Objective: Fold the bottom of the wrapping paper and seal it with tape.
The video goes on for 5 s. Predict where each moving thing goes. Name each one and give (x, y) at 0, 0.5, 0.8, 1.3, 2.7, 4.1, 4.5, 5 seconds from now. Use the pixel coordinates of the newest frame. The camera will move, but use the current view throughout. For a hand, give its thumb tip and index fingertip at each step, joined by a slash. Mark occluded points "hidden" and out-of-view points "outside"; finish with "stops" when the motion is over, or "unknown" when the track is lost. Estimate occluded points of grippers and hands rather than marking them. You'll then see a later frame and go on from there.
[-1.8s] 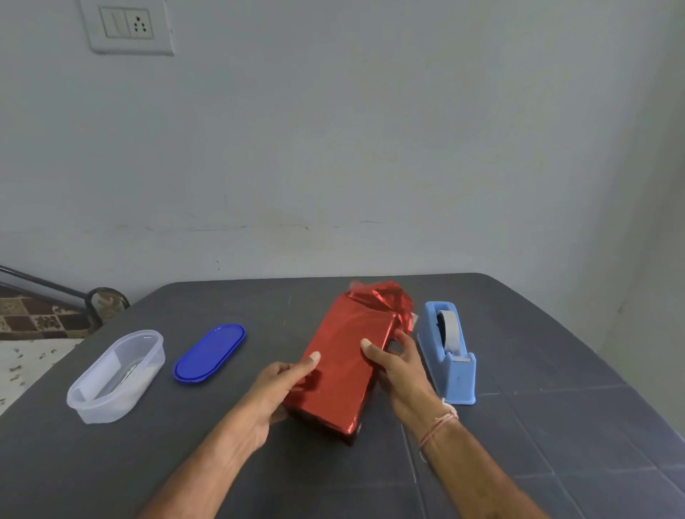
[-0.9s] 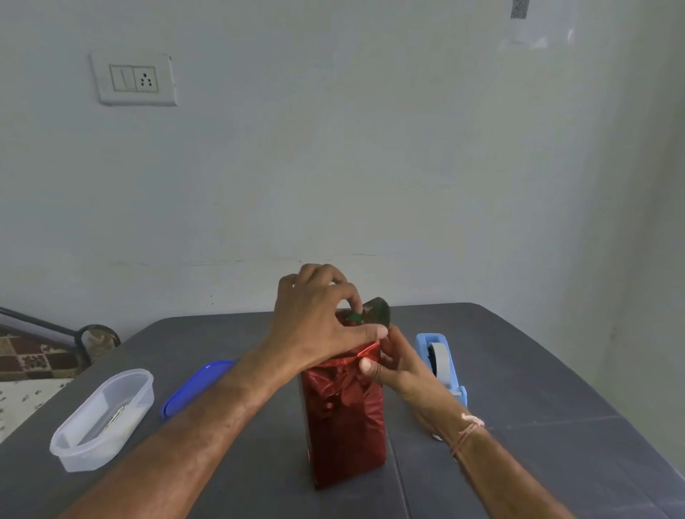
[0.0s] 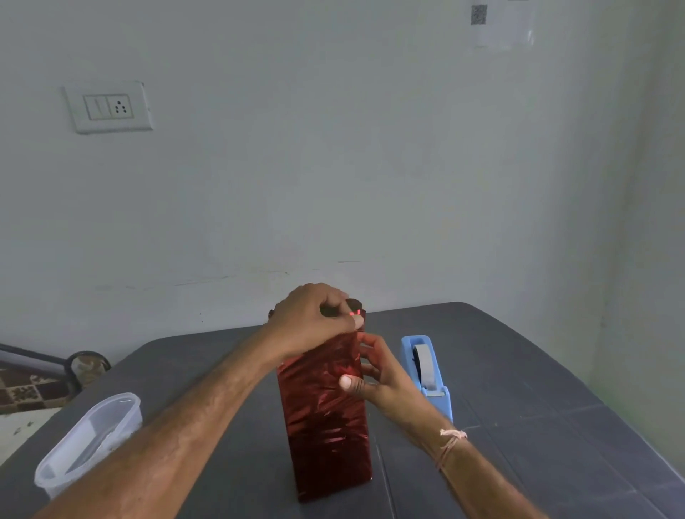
left hand: (366, 317)/(351, 326) (318, 379)/(263, 306) (332, 388)/(294, 321) (327, 392)/(301, 328) (317, 375)/(295, 330) (313, 397)/(312, 345) (290, 345)/(298, 368) (319, 370)/(307, 368)
right hand: (335, 378)/(350, 335) (340, 380)/(348, 337) (366, 304)/(365, 292) (303, 323)/(308, 319) (346, 351)/(352, 324) (359, 335)/(332, 340) (343, 355)/(330, 353) (345, 356)/(330, 365)

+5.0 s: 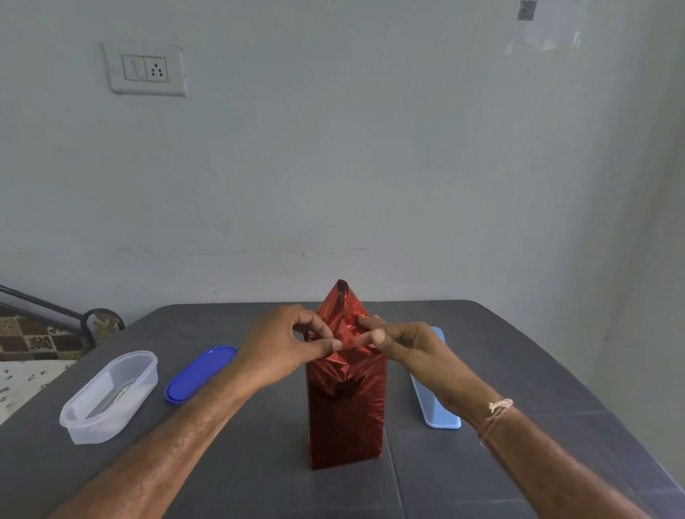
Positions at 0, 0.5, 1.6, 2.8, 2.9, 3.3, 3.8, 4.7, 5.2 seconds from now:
left hand: (343, 345)/(332, 343) (331, 334)/(334, 335) (329, 335)/(332, 331) (338, 341)/(336, 333) (343, 341)/(339, 332) (353, 350)/(340, 331) (325, 333)/(326, 313) (337, 335)/(350, 309) (333, 306)/(335, 288)
right hand: (371, 334)/(354, 341) (358, 347)/(352, 327) (358, 338)/(360, 315) (386, 317)/(385, 299) (377, 328)/(371, 312) (360, 329)/(349, 310) (348, 355)/(339, 321) (343, 370)/(333, 324) (342, 373)/(333, 327)

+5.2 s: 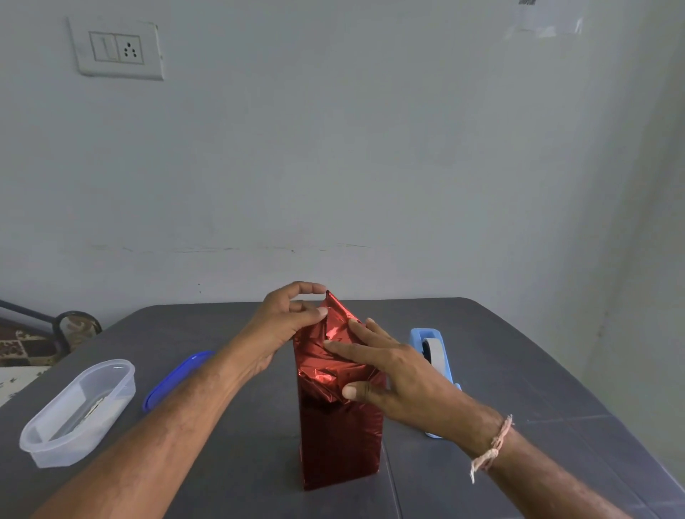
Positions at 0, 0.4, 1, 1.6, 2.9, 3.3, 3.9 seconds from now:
left hand: (327, 311)/(329, 292) (327, 312)/(326, 298) (350, 355)/(350, 325) (349, 373)/(348, 330) stops
right hand: (337, 389)/(327, 337) (337, 391)/(326, 336) (338, 394)/(328, 336) (337, 398)/(332, 326) (438, 371)/(450, 388) (438, 380)/(448, 384) (443, 382)/(446, 388)

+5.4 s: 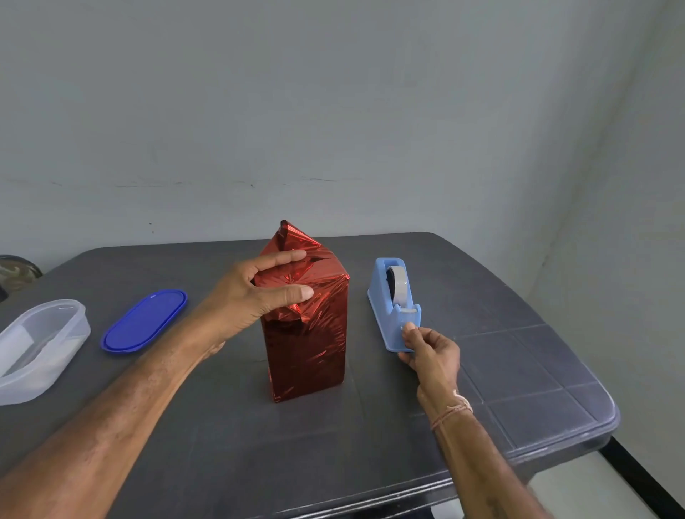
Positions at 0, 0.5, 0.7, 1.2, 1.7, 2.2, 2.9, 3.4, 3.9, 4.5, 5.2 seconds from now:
piece of clear tape: (409, 319) (394, 274) (327, 237) (291, 259) (287, 265) (286, 265) (283, 266) (286, 271) (282, 271) (299, 265) hidden
left hand: (309, 294)/(309, 253) (309, 296)/(307, 256) (309, 297)/(307, 257) (312, 295)/(306, 257) (312, 294)/(306, 258) (312, 293)/(309, 260) (312, 294)/(310, 260) (311, 297)/(305, 253) (311, 297)/(303, 245) (311, 284)/(289, 231) (299, 292)/(286, 276)
right hand: (405, 327)/(403, 337) (394, 281)/(388, 297) (333, 247)/(340, 254) (298, 262)/(304, 262) (292, 268)/(299, 267) (291, 271)/(297, 264) (291, 262)/(294, 256) (288, 267)/(296, 245) (274, 258)/(302, 246) (313, 249)/(319, 247) (324, 282)/(327, 264)

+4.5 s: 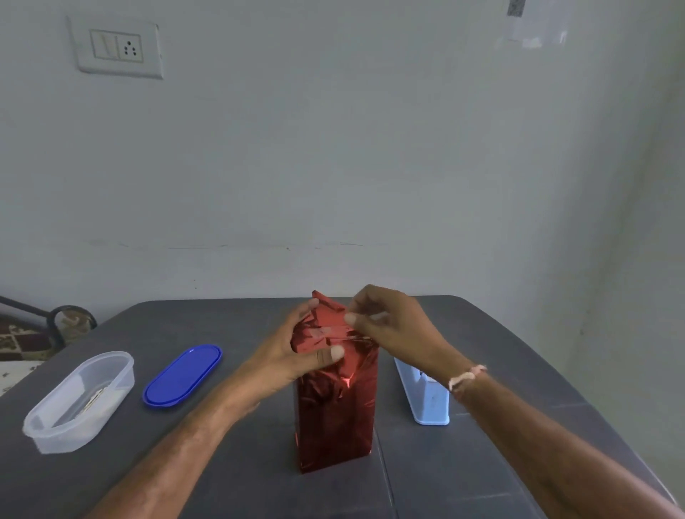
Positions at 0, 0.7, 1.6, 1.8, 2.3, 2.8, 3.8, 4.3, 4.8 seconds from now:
left hand: (345, 353)/(324, 299) (333, 359)/(321, 342) (325, 335)/(320, 316) (324, 336)/(315, 318) (326, 335)/(320, 316) (327, 327)/(324, 336) (326, 323)/(322, 333) (322, 332)/(327, 323) (317, 333)/(339, 323)
right hand: (346, 318)/(352, 316) (355, 351)/(358, 333) (349, 318)/(354, 324) (345, 322)/(350, 321) (346, 313)/(351, 319) (341, 311)/(346, 317) (349, 313)/(352, 321) (342, 325)/(346, 322) (354, 319)/(351, 319)

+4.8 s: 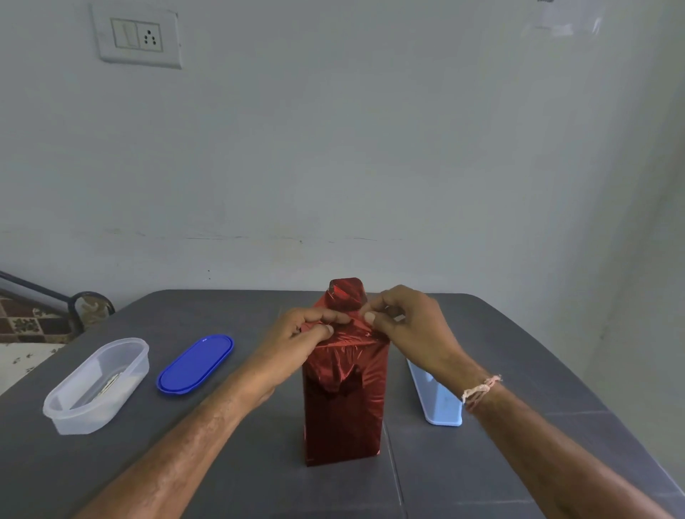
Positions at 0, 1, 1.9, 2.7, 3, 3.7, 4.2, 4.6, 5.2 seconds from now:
piece of clear tape: hidden hidden hidden hidden hidden (450, 382) (451, 388) (438, 348) (356, 316)
right hand: (368, 315)/(365, 315) (366, 308)/(357, 321) (446, 362)/(457, 373) (446, 372)/(452, 379) (446, 378)/(453, 385) (450, 386)/(451, 402) (447, 394)/(447, 404) (437, 357)/(430, 373) (352, 322)/(363, 320)

